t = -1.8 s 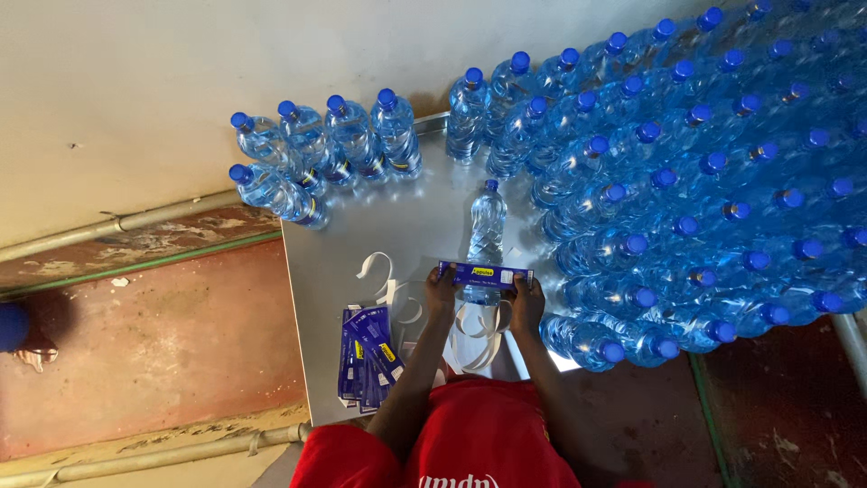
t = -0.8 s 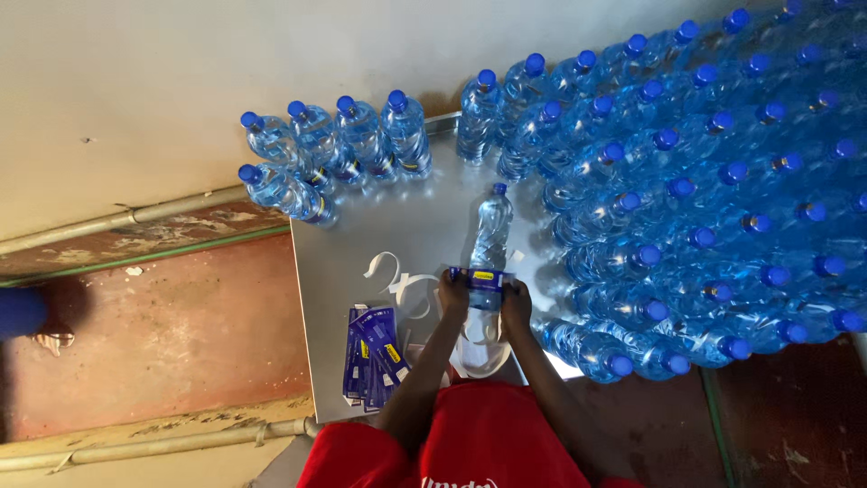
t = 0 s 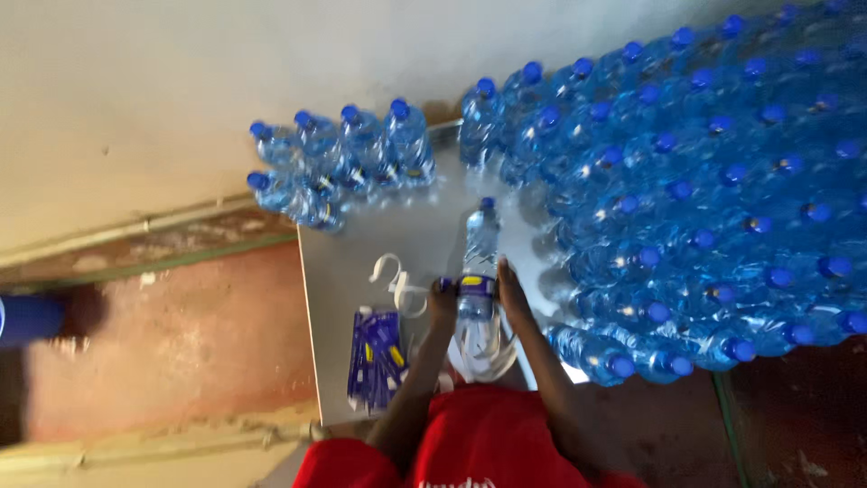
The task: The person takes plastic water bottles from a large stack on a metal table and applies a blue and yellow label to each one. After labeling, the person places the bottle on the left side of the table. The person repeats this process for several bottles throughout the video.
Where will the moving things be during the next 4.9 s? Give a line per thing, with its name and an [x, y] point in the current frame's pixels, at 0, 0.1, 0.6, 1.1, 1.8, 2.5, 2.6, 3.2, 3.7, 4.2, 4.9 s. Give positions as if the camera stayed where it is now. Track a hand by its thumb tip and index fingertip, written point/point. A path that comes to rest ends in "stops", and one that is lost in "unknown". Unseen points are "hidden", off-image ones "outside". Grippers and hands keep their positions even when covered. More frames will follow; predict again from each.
water bottle with blue cap: [480, 260] [486, 245] [492, 235] [451, 220] [322, 187] [328, 194] stops
blue and yellow label: [474, 285] [476, 274] [483, 276] [454, 252] [394, 232] [344, 215] stops
blue and yellow label: hidden hidden hidden hidden [394, 347] [436, 322] [449, 317] [481, 324] [483, 316] [495, 306] [488, 333]
left hand: [458, 273]/[458, 279] [461, 278]/[460, 280] [451, 252]/[455, 245] [466, 270]/[434, 210] [350, 182]/[292, 178] [388, 253]/[405, 262] [416, 260]/[449, 263] [488, 292]/[488, 292] [482, 289]/[486, 294] [497, 293]/[498, 296] [481, 295]/[489, 308]
right hand: [485, 241]/[486, 257] [456, 229]/[495, 231] [486, 225]/[494, 213] [437, 252]/[445, 194] [368, 366]/[396, 355] [429, 325]/[424, 315] [444, 317]/[435, 311] [504, 300]/[502, 298] [510, 300]/[511, 299] [518, 299]/[512, 296] [521, 309]/[516, 307]

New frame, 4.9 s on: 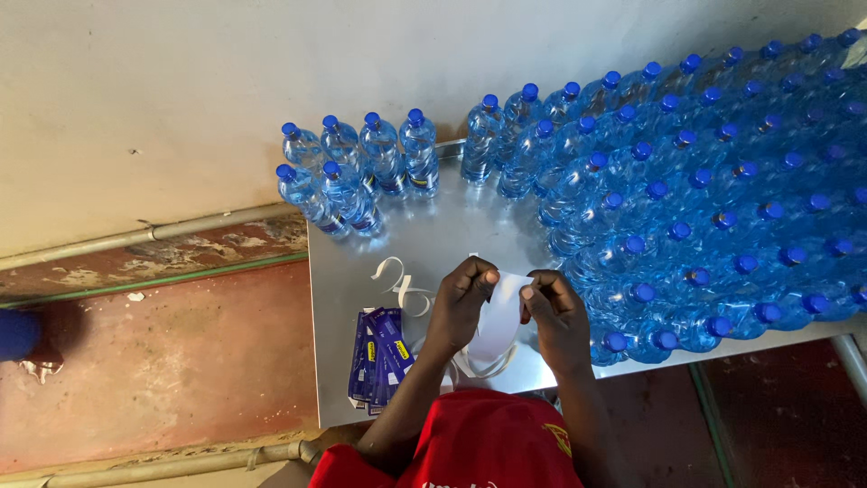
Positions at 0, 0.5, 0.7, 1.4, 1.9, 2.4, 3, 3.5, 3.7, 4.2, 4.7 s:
blue and yellow label: [499, 314] [511, 324] [500, 300] [524, 289] [515, 297] [495, 278] [487, 273] [447, 234] [509, 272] [523, 317] [710, 295]
white backing paper strip: hidden hidden hidden hidden hidden [524, 273] [523, 279] [469, 366] hidden hidden hidden
white backing paper strip: hidden hidden hidden hidden hidden hidden hidden hidden hidden [529, 302] [444, 319]
left hand: [494, 274]/[500, 288] [509, 280]/[514, 291] [479, 263]/[486, 276] [528, 288]/[523, 273] [523, 277]/[522, 284] [514, 278]/[511, 284] [509, 279]/[504, 281] [435, 232]/[435, 230] [501, 269]/[495, 263] [526, 294]/[527, 303] [468, 333]/[457, 329]
right hand: [528, 294]/[522, 294] [529, 295]/[527, 298] [517, 303]/[513, 292] [542, 284]/[551, 255] [536, 280]/[535, 282] [532, 285]/[538, 264] [537, 288]/[537, 289] [499, 394]/[507, 393] [532, 340]/[533, 315] [528, 312]/[528, 309] [755, 332]/[754, 327]

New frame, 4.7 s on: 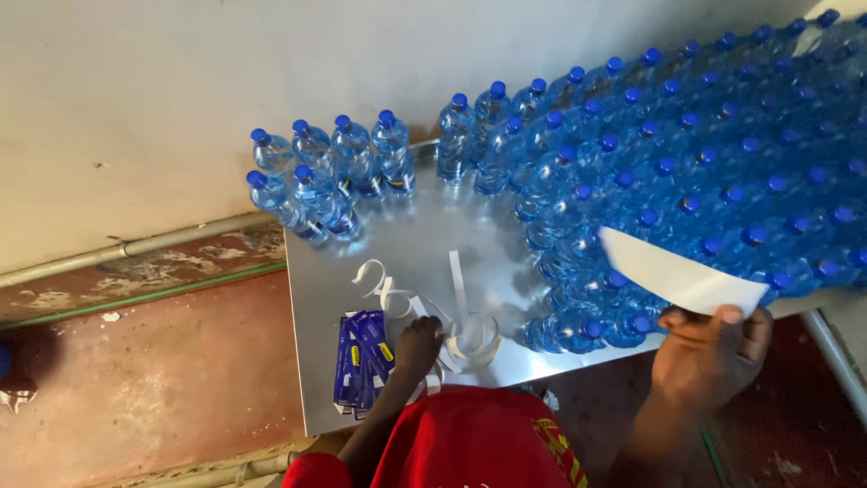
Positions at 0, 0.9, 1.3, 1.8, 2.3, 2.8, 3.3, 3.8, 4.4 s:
water bottle with blue cap: [562, 332] hidden hidden [556, 307] [463, 266] [468, 264] [468, 264] [468, 264] [455, 270]
blue and yellow label: [677, 277] [498, 304] [528, 331] [568, 345] [476, 267] [474, 296] [473, 292] [472, 293] [457, 298]
left hand: [451, 331]/[441, 327] [479, 286]/[489, 276] [544, 334]/[546, 280] [558, 333]/[545, 297] [477, 284]/[451, 264] [444, 288]/[441, 295] [446, 289]/[439, 301] [455, 288]/[449, 296] [425, 301]/[444, 291]
right hand: [720, 309]/[719, 305] [548, 316]/[565, 289] [566, 324]/[572, 314] [616, 344]/[633, 330] [503, 274]/[515, 278] [500, 284]/[501, 291] [503, 280]/[504, 284] [491, 284]/[493, 289] [475, 292]/[477, 279]

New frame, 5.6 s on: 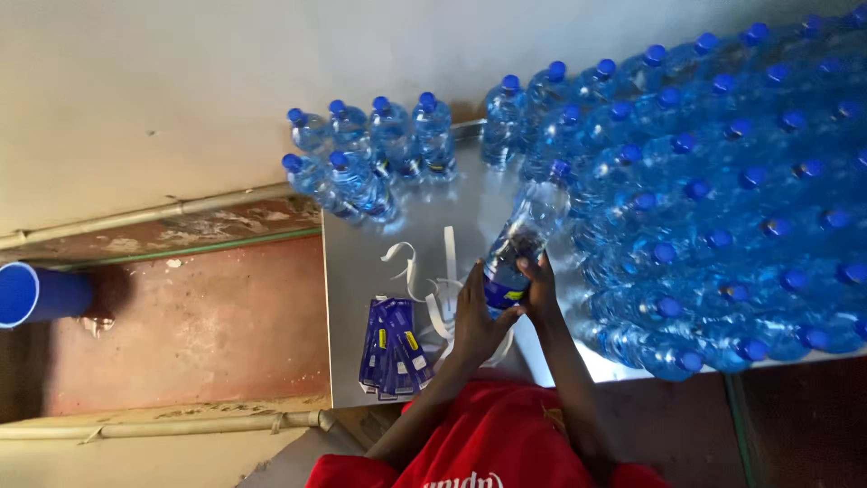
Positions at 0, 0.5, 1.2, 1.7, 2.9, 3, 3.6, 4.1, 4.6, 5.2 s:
water bottle with blue cap: [524, 240] [465, 226] [402, 172] stops
blue and yellow label: [505, 290] hidden hidden [404, 200] stops
blue and yellow label: hidden hidden hidden [415, 342] [473, 305] [474, 305] [476, 297] [486, 298] [481, 294] [500, 275]
left hand: [530, 311]/[484, 264] [476, 270]/[433, 218] [420, 181]/[369, 163] [377, 216]/[340, 203] [478, 274]/[480, 280] [478, 277]/[482, 286] [460, 266]/[466, 275] [480, 283]/[487, 296] [462, 263]/[471, 273] [489, 290]/[483, 277]
right hand: [510, 256]/[522, 224] [436, 248]/[463, 208] [394, 333]/[399, 307] [409, 341]/[417, 340] [498, 289]/[493, 295] [498, 289]/[495, 300] [498, 297]/[494, 308] [503, 285]/[491, 296] [491, 302]/[491, 309] [502, 288]/[502, 303]

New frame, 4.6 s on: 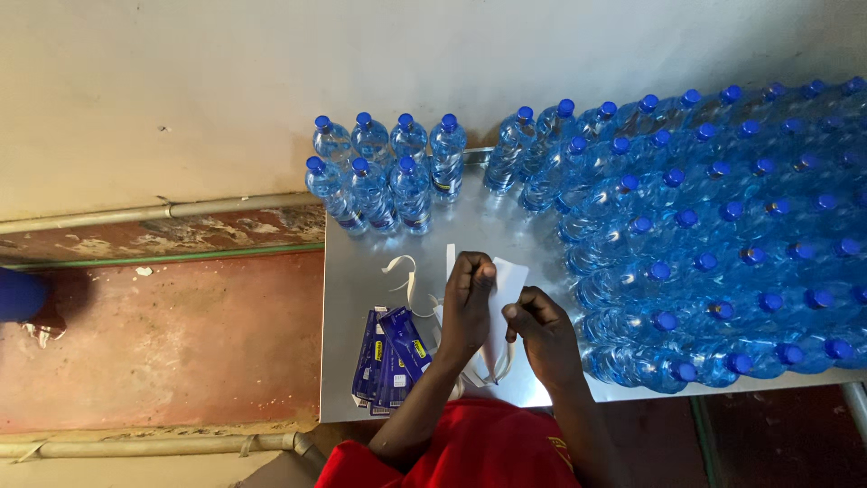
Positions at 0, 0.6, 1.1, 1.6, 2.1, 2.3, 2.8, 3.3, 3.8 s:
blue and yellow label: [501, 301] [520, 284] [553, 287] [609, 293] [569, 293] [564, 291] [494, 239] [541, 239] [504, 201]
white backing paper strip: hidden [521, 278] [492, 283] [497, 296] stops
white backing paper strip: hidden hidden hidden hidden hidden hidden [521, 293] [587, 269] [552, 423]
left hand: [489, 269]/[494, 280] [510, 297]/[504, 285] [476, 271]/[473, 279] [501, 349]/[505, 331] [516, 331]/[519, 330] [517, 331]/[522, 334] [524, 303]/[523, 303] [515, 262]/[515, 253] [514, 244]/[510, 234]
right hand: [509, 311]/[507, 318] [522, 296]/[519, 311] [571, 298]/[566, 308] [638, 301]/[640, 294] [601, 287]/[603, 288] [595, 284]/[598, 284] [524, 323]/[527, 312] [612, 298]/[601, 297] [593, 397]/[601, 384]

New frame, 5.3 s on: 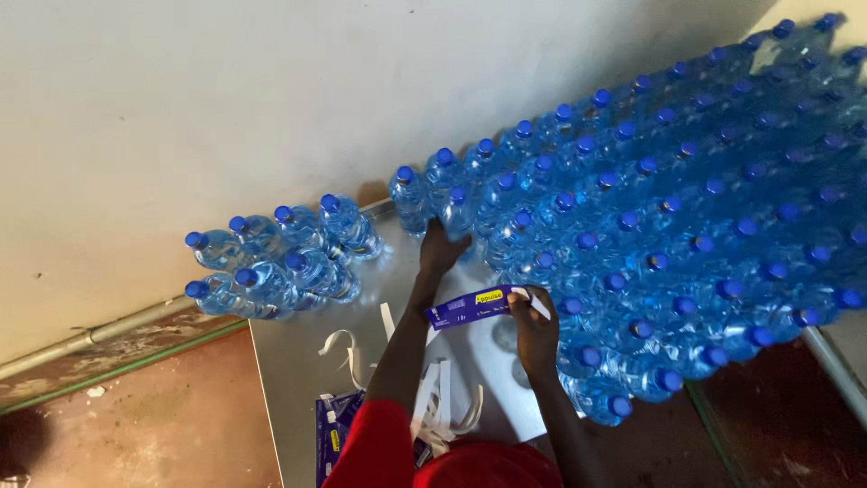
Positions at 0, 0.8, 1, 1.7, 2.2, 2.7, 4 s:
water bottle with blue cap: [458, 224] [433, 296] [433, 296] [433, 296] [433, 296] [428, 305] [440, 295]
blue and yellow label: [481, 304] [435, 324] [437, 330] [432, 326] [429, 327] [431, 331] [436, 340]
left hand: [483, 236]/[447, 221] [415, 319]/[412, 327] [406, 315]/[404, 334] [399, 313]/[398, 327] [405, 310]/[405, 322] [425, 328]/[434, 335] [462, 352]/[424, 306]
right hand: [513, 299]/[519, 294] [458, 313]/[461, 314] [461, 316]/[461, 319] [457, 314]/[456, 321] [445, 316]/[442, 321] [454, 317]/[457, 309] [431, 311]/[428, 277]

